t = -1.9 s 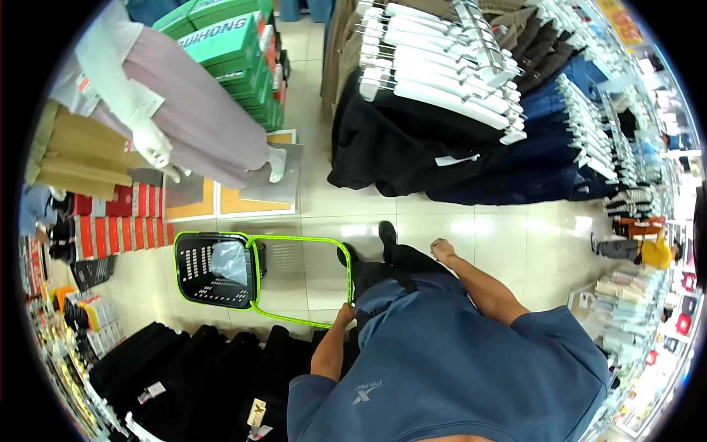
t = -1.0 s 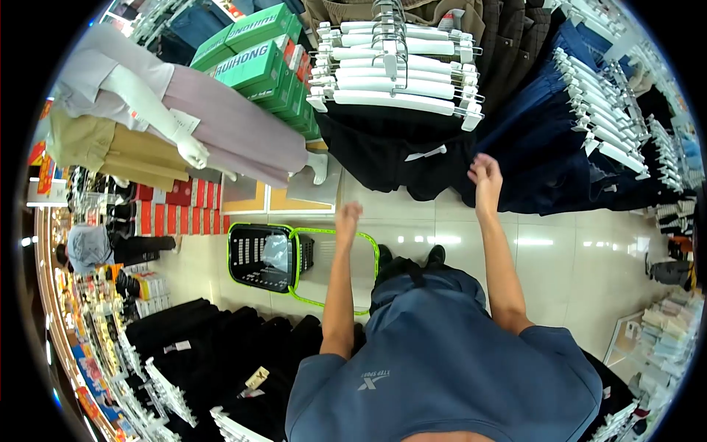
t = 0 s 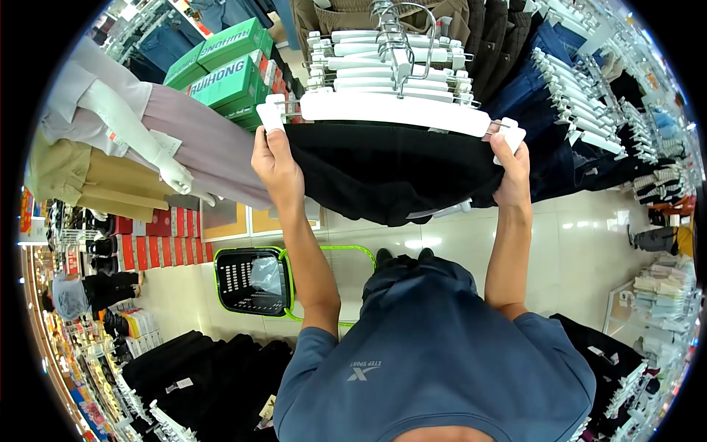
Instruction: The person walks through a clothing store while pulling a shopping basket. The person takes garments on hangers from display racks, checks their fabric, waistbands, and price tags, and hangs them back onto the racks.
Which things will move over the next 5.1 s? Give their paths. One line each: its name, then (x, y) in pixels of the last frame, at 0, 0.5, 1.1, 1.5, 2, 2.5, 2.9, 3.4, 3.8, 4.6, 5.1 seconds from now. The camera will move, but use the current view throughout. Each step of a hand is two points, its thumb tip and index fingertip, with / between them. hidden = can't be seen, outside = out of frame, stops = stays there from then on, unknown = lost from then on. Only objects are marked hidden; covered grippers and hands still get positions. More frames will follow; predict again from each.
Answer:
black pants on white hanger: (392, 160) (374, 175) (374, 184) (363, 188) (343, 230) (323, 248) (309, 236) (299, 251) (364, 252) (346, 221) (342, 216)
left hand: (273, 129)/(283, 120) (369, 219)/(362, 209) (385, 235)/(391, 252) (377, 239)/(385, 257) (311, 249)/(336, 218) (329, 240)/(327, 230) (340, 252)/(326, 234) (316, 282)/(319, 272) (309, 345)/(333, 328) (260, 257)/(272, 259) (254, 242)/(270, 243)
right hand: (496, 131)/(486, 130) (451, 146)/(447, 140) (452, 143)/(443, 136) (441, 145)/(432, 139) (384, 244)/(389, 231) (367, 306)/(371, 281) (386, 319)/(372, 268) (370, 259)/(374, 198) (379, 227)/(371, 191) (445, 216)/(420, 193) (432, 200)/(414, 184)

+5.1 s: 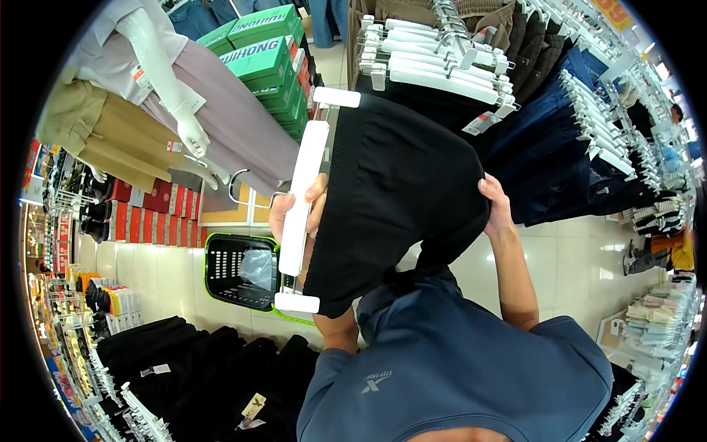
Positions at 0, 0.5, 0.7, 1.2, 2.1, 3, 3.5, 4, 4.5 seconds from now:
black pants on white hanger: (387, 188) (379, 183) (384, 183) (412, 186) (428, 194) (443, 217) (453, 204) (467, 211) (481, 229)
left hand: (289, 195)/(306, 202) (337, 213)/(352, 211) (385, 202)/(387, 187) (424, 180)/(421, 157) (374, 206)/(370, 197) (373, 194)/(376, 191) (377, 182)/(376, 181) (414, 190)/(405, 189) (446, 223)/(437, 218)
right hand: (481, 182)/(459, 168) (437, 209)/(450, 164) (471, 248)/(446, 183) (502, 181)/(504, 184) (514, 176)/(512, 173) (541, 191)/(535, 185) (542, 181)/(536, 185) (547, 188)/(541, 193) (566, 199)/(557, 202)

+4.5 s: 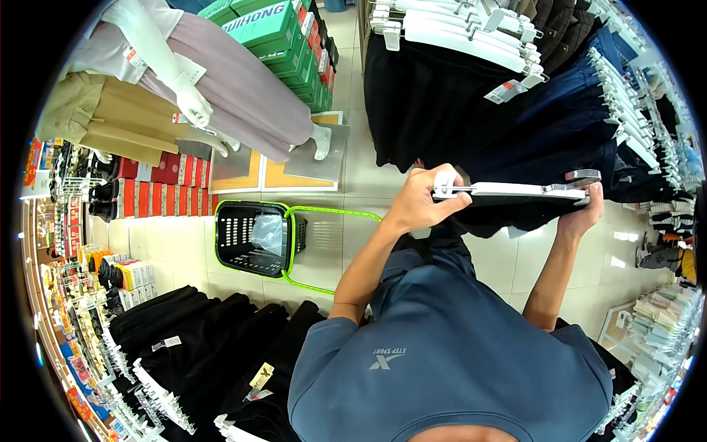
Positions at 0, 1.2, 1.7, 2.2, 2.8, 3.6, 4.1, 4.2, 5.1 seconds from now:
black pants on white hanger: (503, 207) (502, 200) (579, 204) (571, 211) (520, 188) (461, 118) (446, 100) (444, 101) (440, 107)
left hand: (465, 197)/(455, 191) (509, 296)/(525, 254) (461, 257)/(471, 246) (459, 229)/(459, 220) (420, 151)/(415, 127) (420, 70)/(409, 65) (399, 54)/(390, 47) (399, 54)/(387, 46) (396, 255)/(394, 254)
right hand: (593, 185)/(584, 186) (595, 175)/(562, 178) (667, 162)/(639, 170) (674, 175)/(643, 174) (588, 122)/(570, 138) (510, 53)/(516, 68) (478, 46)/(484, 58) (476, 49)/(482, 57) (484, 258)/(483, 259)

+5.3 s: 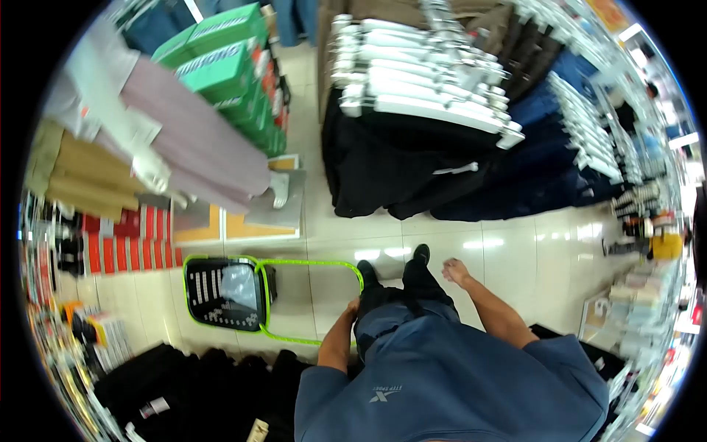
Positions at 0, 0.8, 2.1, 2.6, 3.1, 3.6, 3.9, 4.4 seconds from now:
black shopping basket with green handle: (226, 293) (240, 291) (245, 326) (255, 351) (236, 373) (212, 389) (194, 393) (165, 356)
left hand: (368, 294)/(370, 296) (371, 303)/(369, 302) (363, 325)/(359, 330) (356, 310)/(356, 318) (353, 311)/(349, 296) (303, 327)/(301, 319) (281, 337)/(295, 332) (223, 312)/(238, 314)
right hand: (444, 265)/(442, 266) (456, 290)/(452, 290) (452, 324)/(451, 323) (457, 304)/(455, 304) (399, 286)/(399, 287) (282, 254)/(284, 257) (263, 265)/(263, 258) (196, 256)/(192, 253)

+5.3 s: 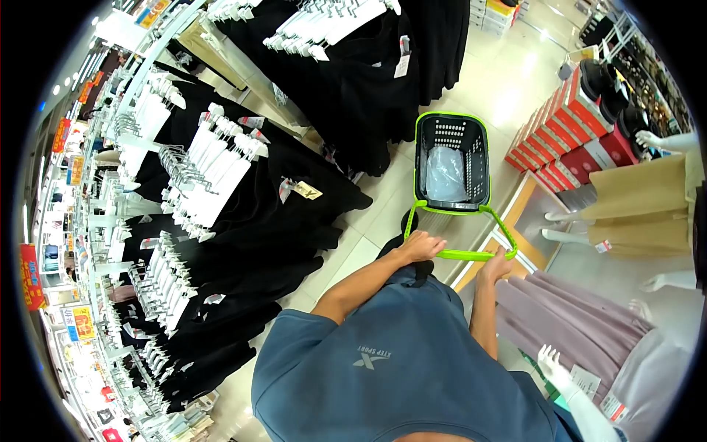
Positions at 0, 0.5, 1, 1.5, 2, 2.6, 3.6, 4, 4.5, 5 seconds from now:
black shopping basket with green handle: (452, 162) (449, 133) (446, 140) (453, 151) (450, 154) (411, 197) (353, 296) (329, 326) (315, 334) (308, 342)
left hand: (445, 245)/(436, 247) (444, 181)/(437, 187) (445, 179)/(439, 186) (475, 176)/(468, 186) (511, 171)/(510, 186) (512, 174)/(516, 187) (422, 287)/(420, 286) (406, 301)/(401, 304) (403, 289)/(401, 295) (390, 297)/(388, 302)
right hand: (503, 246)/(504, 245) (503, 199)/(504, 201) (514, 199)/(512, 200) (523, 137)/(522, 142) (496, 103)/(499, 107) (449, 114)/(449, 115) (335, 248)/(337, 246) (330, 263)/(333, 252) (351, 228)/(358, 228) (292, 167)/(288, 158)

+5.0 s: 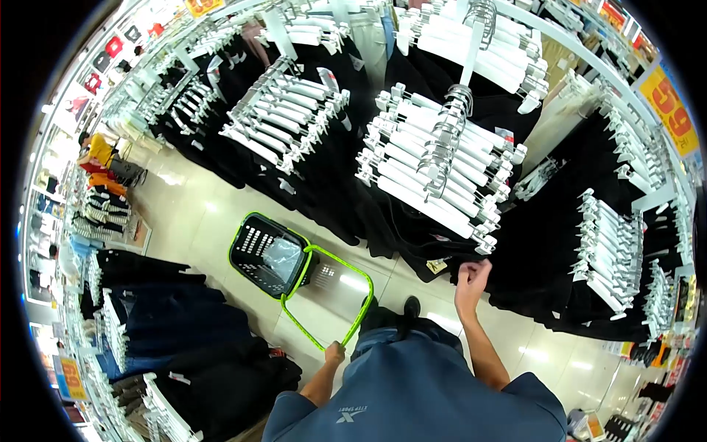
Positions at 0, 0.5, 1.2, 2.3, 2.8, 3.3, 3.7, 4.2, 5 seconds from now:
black pants with yellow tag on white hanger: (418, 230) (418, 230) (412, 235) (421, 312) (452, 316) (455, 326) (462, 322) (454, 326) (453, 324)
left hand: (345, 347)/(340, 346) (348, 336)/(341, 336) (347, 204)/(348, 194) (393, 316)/(389, 307) (421, 357)/(422, 340) (446, 363)/(451, 354) (442, 383)/(444, 388) (435, 385)/(438, 390) (435, 378)/(439, 381)
right hand: (464, 268)/(473, 258) (476, 242)/(494, 237) (470, 258)/(474, 258) (513, 364)/(508, 352) (508, 361)/(502, 353) (503, 374)/(499, 364) (510, 386)/(506, 374) (505, 394)/(500, 381) (502, 388)/(501, 375)

